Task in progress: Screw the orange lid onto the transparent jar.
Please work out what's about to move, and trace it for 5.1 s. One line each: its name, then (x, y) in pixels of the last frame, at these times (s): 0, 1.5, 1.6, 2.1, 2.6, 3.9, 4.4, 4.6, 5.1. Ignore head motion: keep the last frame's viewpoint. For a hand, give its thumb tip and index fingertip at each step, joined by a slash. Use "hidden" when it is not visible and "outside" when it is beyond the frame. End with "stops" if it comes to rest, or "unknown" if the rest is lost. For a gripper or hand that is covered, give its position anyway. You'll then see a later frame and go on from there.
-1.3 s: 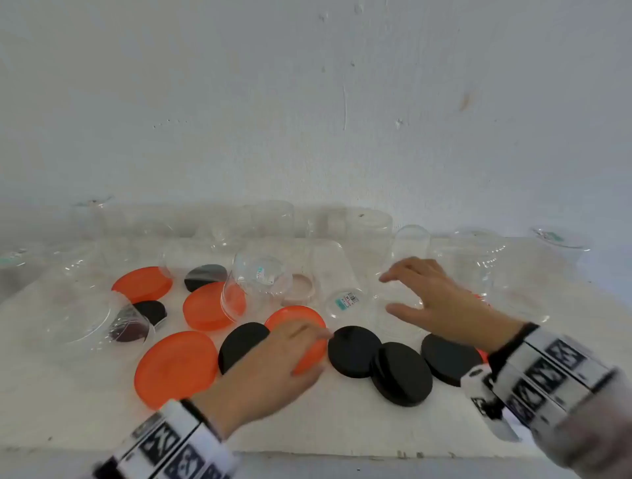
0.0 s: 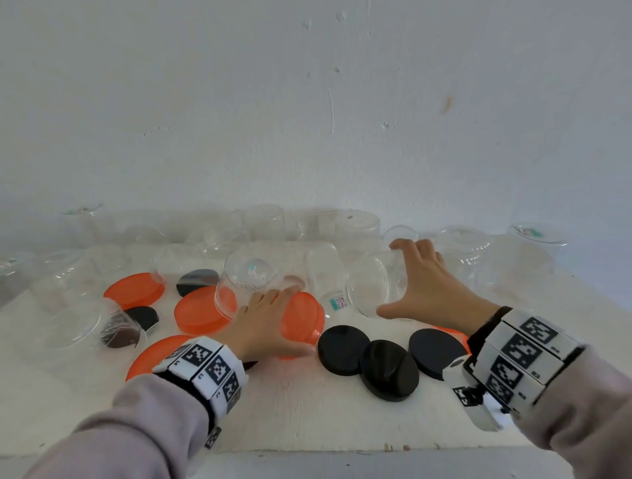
orange lid: (299, 322) (295, 308) (301, 311) (338, 328) (332, 332) stops
wide transparent jar: (379, 282) (324, 366) (326, 363) (333, 371) stops
left hand: (316, 348)/(301, 283) (310, 306)/(299, 264) (323, 313)/(305, 266) (358, 358)/(336, 280) (343, 379)/(315, 283) (329, 379)/(318, 305) (329, 378)/(320, 312) stops
right hand: (375, 312)/(387, 245) (331, 405)/(335, 330) (334, 405)/(337, 326) (345, 391)/(337, 324) (351, 376)/(344, 304) (319, 371)/(293, 304) (317, 372)/(295, 302) (326, 370)/(291, 308) (321, 372)/(292, 310)

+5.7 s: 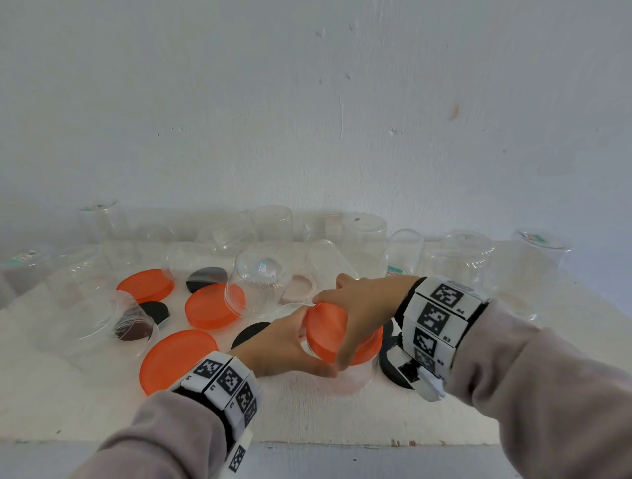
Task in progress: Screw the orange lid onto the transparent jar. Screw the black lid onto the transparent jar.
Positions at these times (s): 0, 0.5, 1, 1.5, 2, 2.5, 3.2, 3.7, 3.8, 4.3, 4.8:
orange lid: (343, 334) (342, 334) (343, 332) (343, 334) (344, 333) (343, 333) (344, 322) (332, 299) (325, 286) (338, 252) (324, 225)
wide transparent jar: (340, 371) (341, 372) (342, 370) (341, 372) (342, 371) (341, 372) (341, 361) (327, 341) (324, 327) (335, 286) (323, 251)
tall transparent jar: (332, 264) (332, 264) (332, 264) (332, 264) (332, 264) (332, 264) (332, 264) (328, 262) (327, 259) (380, 214) (403, 248)
left hand: (339, 375)/(330, 311) (340, 375)/(330, 307) (339, 373)/(332, 308) (338, 375)/(336, 311) (338, 374)/(336, 312) (341, 377)/(334, 314) (338, 375)/(334, 291) (339, 351)/(336, 271) (334, 340)/(329, 265) (354, 282)/(329, 236) (343, 238)/(301, 220)
right hand: (331, 369)/(309, 303) (326, 363)/(301, 303) (327, 358)/(306, 304) (329, 361)/(308, 303) (326, 358)/(314, 301) (325, 363)/(316, 302) (334, 283)/(342, 264) (323, 279)/(346, 265) (323, 281)/(344, 267) (392, 218)/(399, 207) (417, 248)/(413, 260)

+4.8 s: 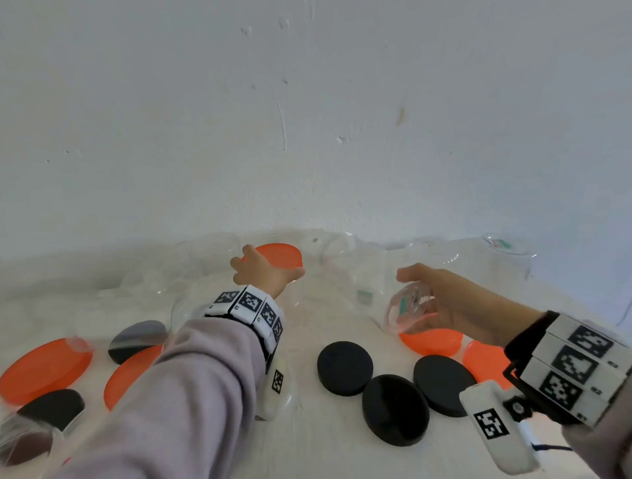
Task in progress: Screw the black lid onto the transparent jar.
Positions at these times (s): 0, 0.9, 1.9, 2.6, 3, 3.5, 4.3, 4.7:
orange lid: (278, 259) (285, 261) (297, 275) stops
wide transparent jar: (281, 289) (297, 285) (314, 311) stops
small black lid: (345, 367) (345, 367) (326, 331) (339, 302) (374, 316) (391, 329) (378, 333) (381, 331)
tall transparent jar: (377, 285) (401, 309) (418, 357) (373, 373) (381, 372) (393, 383) (395, 392) (393, 392)
left hand: (302, 268)/(250, 250) (299, 274)/(259, 256) (344, 344)/(329, 312) (347, 295)/(329, 273) (387, 323)/(374, 295) (412, 348)/(377, 295) (395, 386)/(372, 313) (403, 386)/(359, 309)
right hand: (391, 279)/(388, 292) (426, 335)/(395, 320) (429, 405)/(398, 352) (379, 428)/(350, 343) (375, 394)/(357, 312) (381, 411)/(357, 312) (373, 366)/(331, 299) (376, 369)/(323, 317)

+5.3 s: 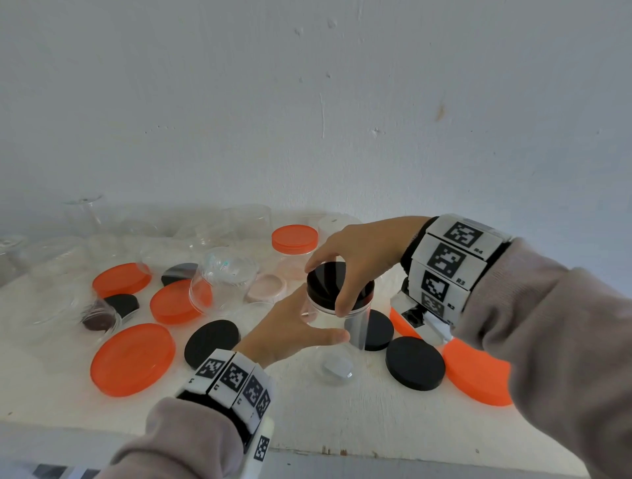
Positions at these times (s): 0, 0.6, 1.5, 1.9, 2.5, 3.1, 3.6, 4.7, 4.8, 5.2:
right hand: (332, 316)/(303, 275) (315, 311)/(315, 268) (308, 306)/(327, 274) (322, 315)/(312, 274) (310, 310)/(325, 275) (308, 308)/(330, 272) (304, 302)/(335, 274) (311, 309)/(316, 272) (326, 315)/(307, 267) (316, 313)/(312, 269)

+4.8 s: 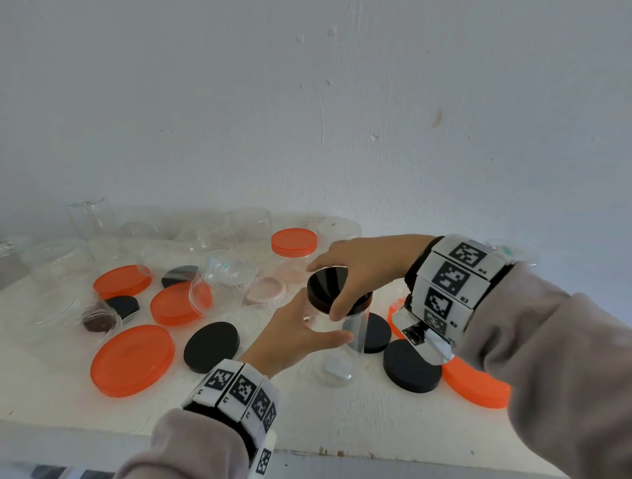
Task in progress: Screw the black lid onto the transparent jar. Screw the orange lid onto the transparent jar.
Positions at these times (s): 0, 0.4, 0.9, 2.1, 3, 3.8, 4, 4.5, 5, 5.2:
small black lid: (339, 290) (338, 291) (338, 290) (330, 290) (339, 290) (403, 165) (416, 186) (421, 203) (419, 200) (416, 201)
tall transparent jar: (338, 338) (337, 338) (337, 338) (336, 339) (340, 340) (404, 197) (413, 214) (417, 231) stops
wide transparent jar: hidden hidden hidden hidden (422, 289) (426, 295) (433, 301) (434, 300) (435, 298) (432, 293)
left hand: (353, 333)/(330, 279) (352, 333)/(331, 281) (351, 332)/(331, 281) (351, 332)/(330, 278) (351, 343)/(329, 262) (411, 189)/(393, 155) (421, 208)/(404, 176) (430, 218)/(407, 196) (428, 218)/(409, 197) (428, 224)/(417, 197)
right hand: (324, 316)/(306, 270) (314, 314)/(310, 272) (322, 318)/(307, 261) (310, 305)/(318, 275) (397, 265)/(416, 250) (412, 292)/(420, 258) (425, 302)/(437, 260) (425, 311)/(452, 256) (425, 314)/(451, 250) (422, 307)/(450, 250)

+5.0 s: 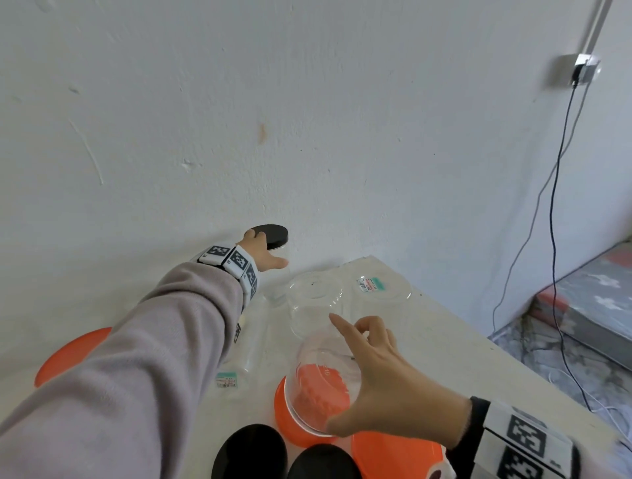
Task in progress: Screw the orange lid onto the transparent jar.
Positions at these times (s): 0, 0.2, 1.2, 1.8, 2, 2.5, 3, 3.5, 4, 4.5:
orange lid: (311, 408) (311, 408) (322, 404) (256, 398) (200, 429) outside outside outside outside outside
wide transparent jar: (325, 381) (320, 379) (383, 394) (347, 439) outside outside outside outside outside outside
left hand: (286, 256)/(257, 233) (287, 266)/(266, 232) (341, 435)/(304, 374) (282, 387)/(245, 379) (225, 418)/(199, 406) outside/(55, 460) outside/(105, 448) outside/(129, 440) outside outside
right hand: (322, 425)/(325, 309) (315, 421)/(324, 310) (386, 443)/(395, 326) (360, 469)/(366, 390) outside/(314, 421) outside outside/(174, 473) outside/(185, 456) outside/(89, 476) outside

